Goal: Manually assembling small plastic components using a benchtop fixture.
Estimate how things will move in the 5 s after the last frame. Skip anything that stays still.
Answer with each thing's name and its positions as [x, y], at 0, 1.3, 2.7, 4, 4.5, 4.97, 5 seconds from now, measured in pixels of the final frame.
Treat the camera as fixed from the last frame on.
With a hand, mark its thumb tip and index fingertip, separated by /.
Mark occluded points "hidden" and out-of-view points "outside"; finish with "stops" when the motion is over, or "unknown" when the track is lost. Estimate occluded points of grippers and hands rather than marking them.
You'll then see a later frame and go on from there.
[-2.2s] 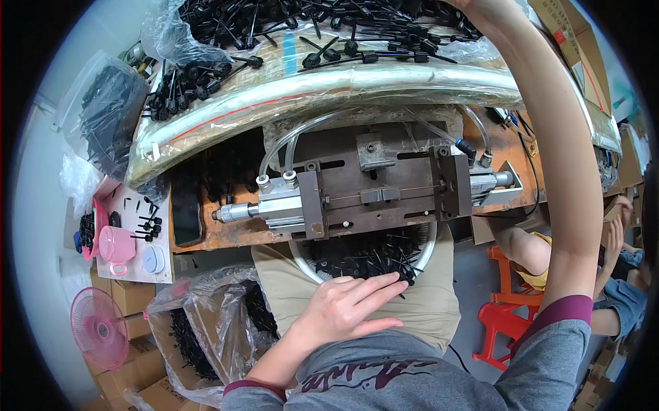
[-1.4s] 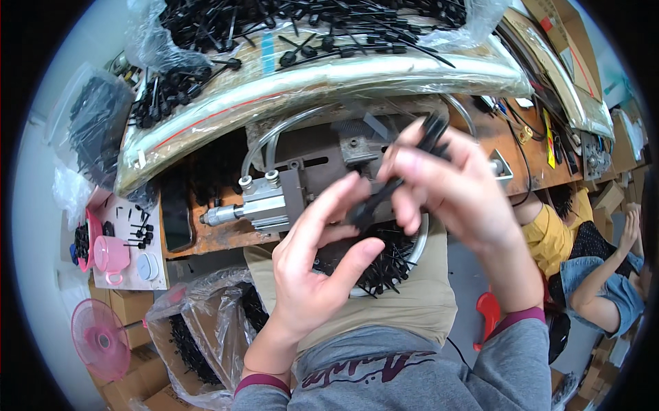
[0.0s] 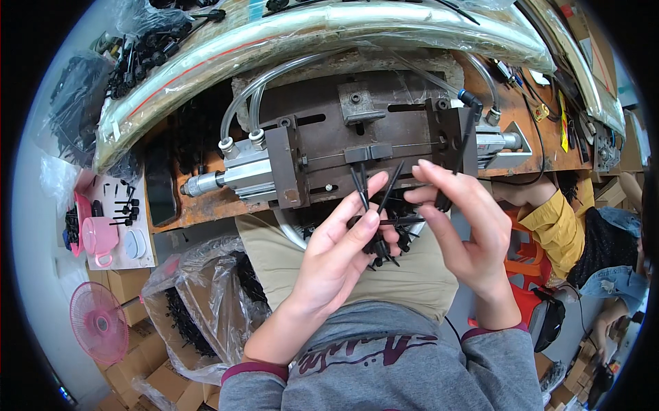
bunch of black plastic rods: [375, 214] [326, 221] [325, 216] [301, 216] [288, 218] [302, 221] [302, 221]
black plastic rod with cap: [458, 164] [372, 152] hidden hidden hidden hidden hidden
black plastic rod with cap: hidden hidden hidden [389, 175] [371, 150] stops
left hand: [370, 208]/[379, 178] [325, 220]/[351, 228] [349, 223]/[357, 213] [310, 219]/[343, 208] [296, 224]/[323, 221] [307, 225]/[335, 220] [307, 226]/[336, 219]
right hand: [422, 209]/[422, 165] [380, 209]/[381, 193] [393, 246]/[397, 223] [401, 228]/[397, 202] [384, 209]/[382, 194] stops

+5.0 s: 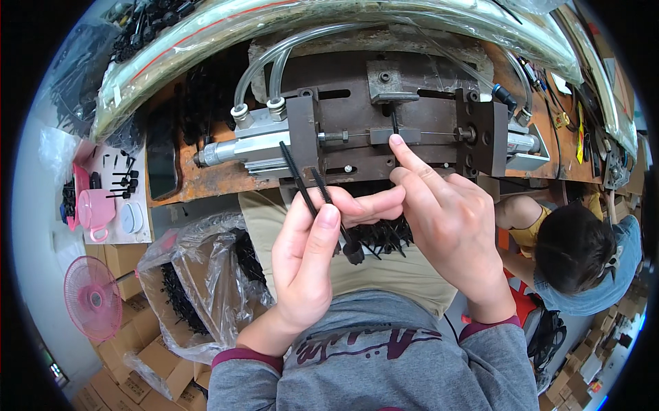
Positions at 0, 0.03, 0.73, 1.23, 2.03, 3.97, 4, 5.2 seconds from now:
black plastic rod with cap: hidden hidden [397, 147] [395, 131] [406, 228] hidden hidden hidden
black plastic rod with cap: hidden hidden [321, 204] [360, 163] [399, 137] hidden hidden hidden
white round basket of black parts: [369, 221] [369, 221] [369, 221] [369, 221] [369, 221] [362, 210] stops
left hand: [325, 209]/[357, 206] [326, 210]/[357, 205] [346, 215]/[359, 170] [355, 236]/[337, 164] [396, 199]/[399, 178] [290, 188]/[284, 184] [290, 189]/[283, 184] [344, 236]/[351, 212]
right hand: [408, 199]/[407, 182] [407, 199]/[407, 181] [409, 211]/[405, 187] [411, 197]/[405, 179] [405, 251]/[409, 235] [359, 203]/[369, 167] [357, 200]/[368, 165] [411, 234]/[411, 197]

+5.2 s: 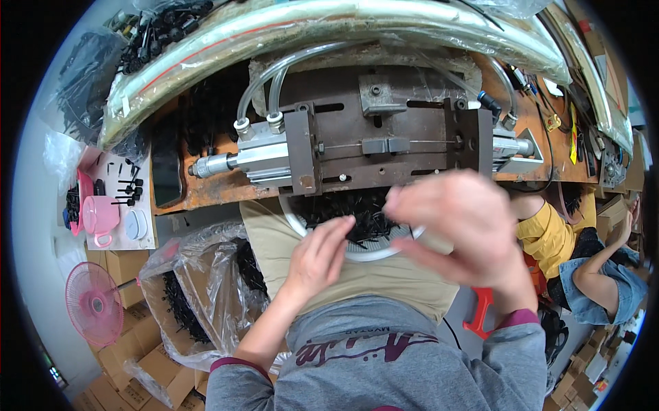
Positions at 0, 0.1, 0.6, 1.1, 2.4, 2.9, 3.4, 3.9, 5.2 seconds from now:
black plastic rod with cap: hidden hidden hidden hidden [386, 166] [386, 201] [372, 201] [387, 151] hidden
black plastic rod with cap: hidden hidden hidden hidden [413, 224] [421, 218] [448, 186] [477, 177] [387, 148]
black plastic rod with cap: hidden hidden hidden hidden [432, 236] [428, 222] [456, 195] [480, 186] [471, 237]
left hand: [342, 243]/[348, 219] [349, 250]/[360, 230] [358, 259]/[372, 242] [362, 268]/[374, 247] [401, 218]/[409, 184] [386, 226]/[381, 174] [361, 237]/[357, 197] [388, 210]/[393, 187] [392, 217]/[393, 193]
right hand: [403, 236]/[400, 202] [461, 132]/[467, 91] outside outside [412, 196]/[386, 162] [405, 223]/[398, 186] [439, 195]/[444, 165] [462, 201]/[471, 168] [478, 193]/[469, 196]

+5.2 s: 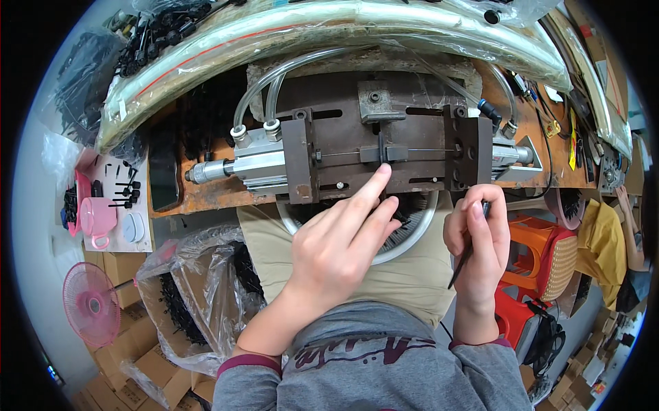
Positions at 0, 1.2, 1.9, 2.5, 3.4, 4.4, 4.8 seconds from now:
black plastic rod with cap: [467, 247] [417, 191] [377, 155] [379, 149] hidden hidden hidden
left hand: [388, 225]/[389, 202] [404, 280]/[391, 229] [382, 214]/[382, 196] [387, 210]/[383, 189] [380, 283]/[382, 268] [362, 264]/[365, 252] [365, 264]/[367, 253]
right hand: [475, 202]/[466, 205] [399, 248]/[424, 219] [407, 258]/[422, 234] [396, 258]/[398, 242] [435, 188]/[438, 189] [423, 182]/[429, 183] [422, 181]/[428, 181]

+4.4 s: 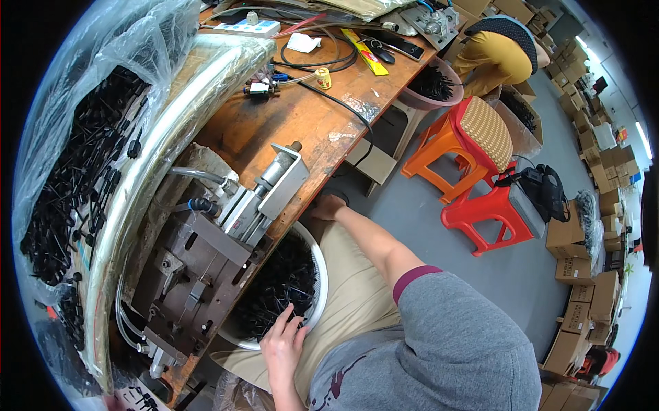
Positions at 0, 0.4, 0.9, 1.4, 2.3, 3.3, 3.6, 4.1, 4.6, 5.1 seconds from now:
black plastic rod with cap: hidden hidden hidden hidden hidden hidden hidden [215, 321] [208, 288] [202, 283]
black plastic rod with cap: [136, 146] [136, 146] [136, 146] [136, 146] [136, 146] [136, 146] [137, 146] [193, 312] [215, 294] [235, 295]
left hand: [307, 330]/[298, 322] [308, 328]/[300, 321] [306, 331]/[298, 323] [308, 332]/[300, 325] [298, 326]/[288, 314] [302, 332]/[289, 315] [304, 333]/[292, 316] [247, 347]/[207, 341] [247, 318]/[229, 313] [246, 313]/[226, 307]
right hand: [310, 214]/[318, 207] [309, 215]/[316, 206] [309, 214]/[315, 204] [307, 216]/[313, 203] [345, 193]/[349, 189] [154, 104]/[146, 111] [155, 127]/[138, 132] [234, 339]/[207, 332] [239, 289]/[219, 281] [249, 238]/[233, 258]

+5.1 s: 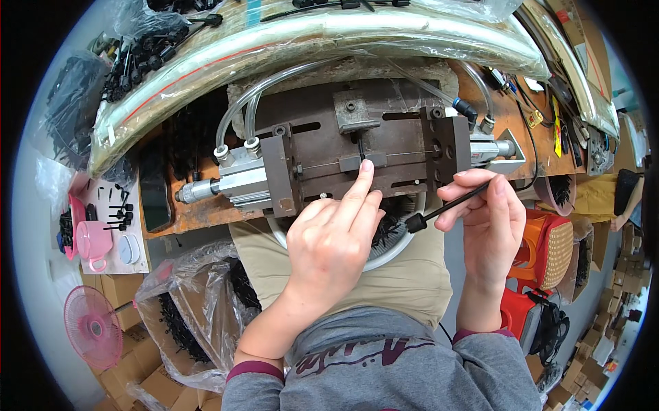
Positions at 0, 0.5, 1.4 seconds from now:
black plastic rod with cap: [450, 204] [441, 217] [364, 162]
right hand: [503, 179]/[457, 174] [480, 175]/[436, 186] [433, 200]/[421, 190]

